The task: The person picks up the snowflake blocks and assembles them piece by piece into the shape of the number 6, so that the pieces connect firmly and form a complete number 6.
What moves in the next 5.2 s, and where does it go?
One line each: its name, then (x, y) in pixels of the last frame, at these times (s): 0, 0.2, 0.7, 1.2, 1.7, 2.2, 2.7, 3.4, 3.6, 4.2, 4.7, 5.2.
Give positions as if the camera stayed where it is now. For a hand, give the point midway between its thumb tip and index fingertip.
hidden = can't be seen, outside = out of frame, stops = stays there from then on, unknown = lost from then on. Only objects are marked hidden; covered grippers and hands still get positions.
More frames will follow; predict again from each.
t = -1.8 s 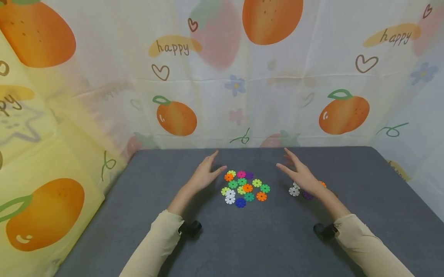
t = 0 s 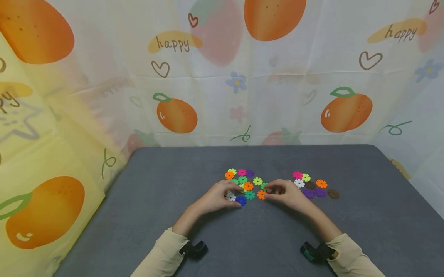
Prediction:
blue snowflake block: (241, 201) (241, 201) (241, 201) (241, 202) (242, 200) (243, 191) (247, 189) (246, 188) (245, 187) (247, 190) stops
left hand: (238, 198) (238, 199) (239, 200) (238, 201) (239, 199) (240, 192) (243, 187) (242, 185) (241, 184) (242, 187) stops

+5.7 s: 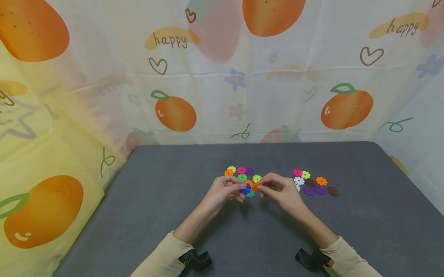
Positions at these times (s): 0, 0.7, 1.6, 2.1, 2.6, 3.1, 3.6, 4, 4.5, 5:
blue snowflake block: (246, 189) (247, 191) (248, 192) (249, 183) (249, 184) (245, 180) (248, 183) (248, 186) (247, 184) (245, 187)
orange snowflake block: (255, 185) (255, 188) (255, 189) (260, 180) (261, 181) (265, 176) (260, 180) (259, 183) (256, 183) (254, 186)
right hand: (253, 187) (252, 190) (252, 190) (256, 182) (257, 181) (261, 177) (255, 184) stops

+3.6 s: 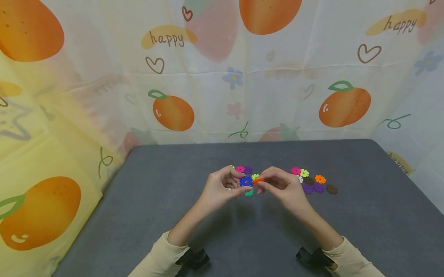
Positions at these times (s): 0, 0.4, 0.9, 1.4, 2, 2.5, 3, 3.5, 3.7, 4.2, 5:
blue snowflake block: (246, 182) (247, 185) (246, 183) (244, 186) (242, 186) (242, 186) (242, 186) (240, 184) stops
orange snowflake block: (258, 179) (257, 182) (255, 181) (252, 184) (252, 184) (251, 185) (251, 185) (249, 184) stops
right hand: (253, 183) (253, 186) (251, 184) (252, 184) (262, 182) (259, 185) (261, 190) (259, 183) (258, 183) (256, 185) (255, 186)

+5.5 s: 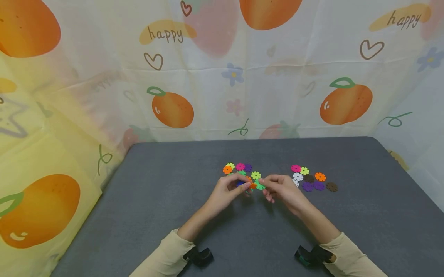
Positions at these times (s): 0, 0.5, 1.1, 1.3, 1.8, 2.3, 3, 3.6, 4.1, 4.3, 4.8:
blue snowflake block: (241, 184) (240, 187) (241, 190) (242, 191) (242, 189) (240, 181) (241, 185) (239, 190) (239, 191) stops

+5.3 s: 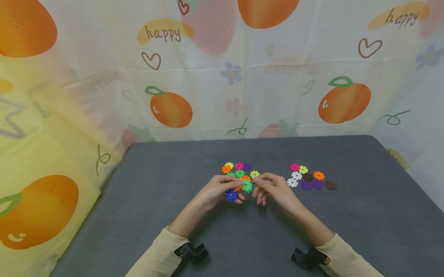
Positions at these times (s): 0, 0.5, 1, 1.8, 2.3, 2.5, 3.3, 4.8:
light green snowflake block: (247, 186) (242, 182) (245, 184) (242, 182) (241, 180) (240, 180) (244, 183) (243, 184)

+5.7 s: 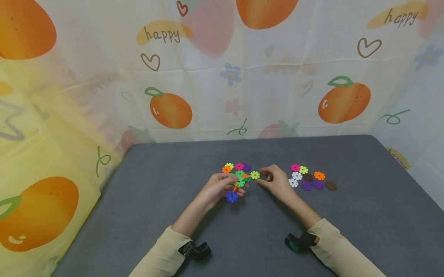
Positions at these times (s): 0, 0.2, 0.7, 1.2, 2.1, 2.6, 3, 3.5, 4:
orange snowflake block: (236, 189) (235, 189) (236, 194) (232, 190) (233, 196) (233, 197) (235, 183) (237, 183) (235, 186)
lime yellow snowflake block: (255, 175) (255, 175) (258, 182) (258, 179) (254, 184) (253, 186) (257, 179) (258, 178) (257, 182)
left hand: (237, 180) (238, 181) (242, 184) (238, 183) (240, 186) (242, 188) (240, 181) stops
right hand: (254, 175) (251, 175) (256, 180) (254, 178) (250, 183) (250, 184) (253, 176) stops

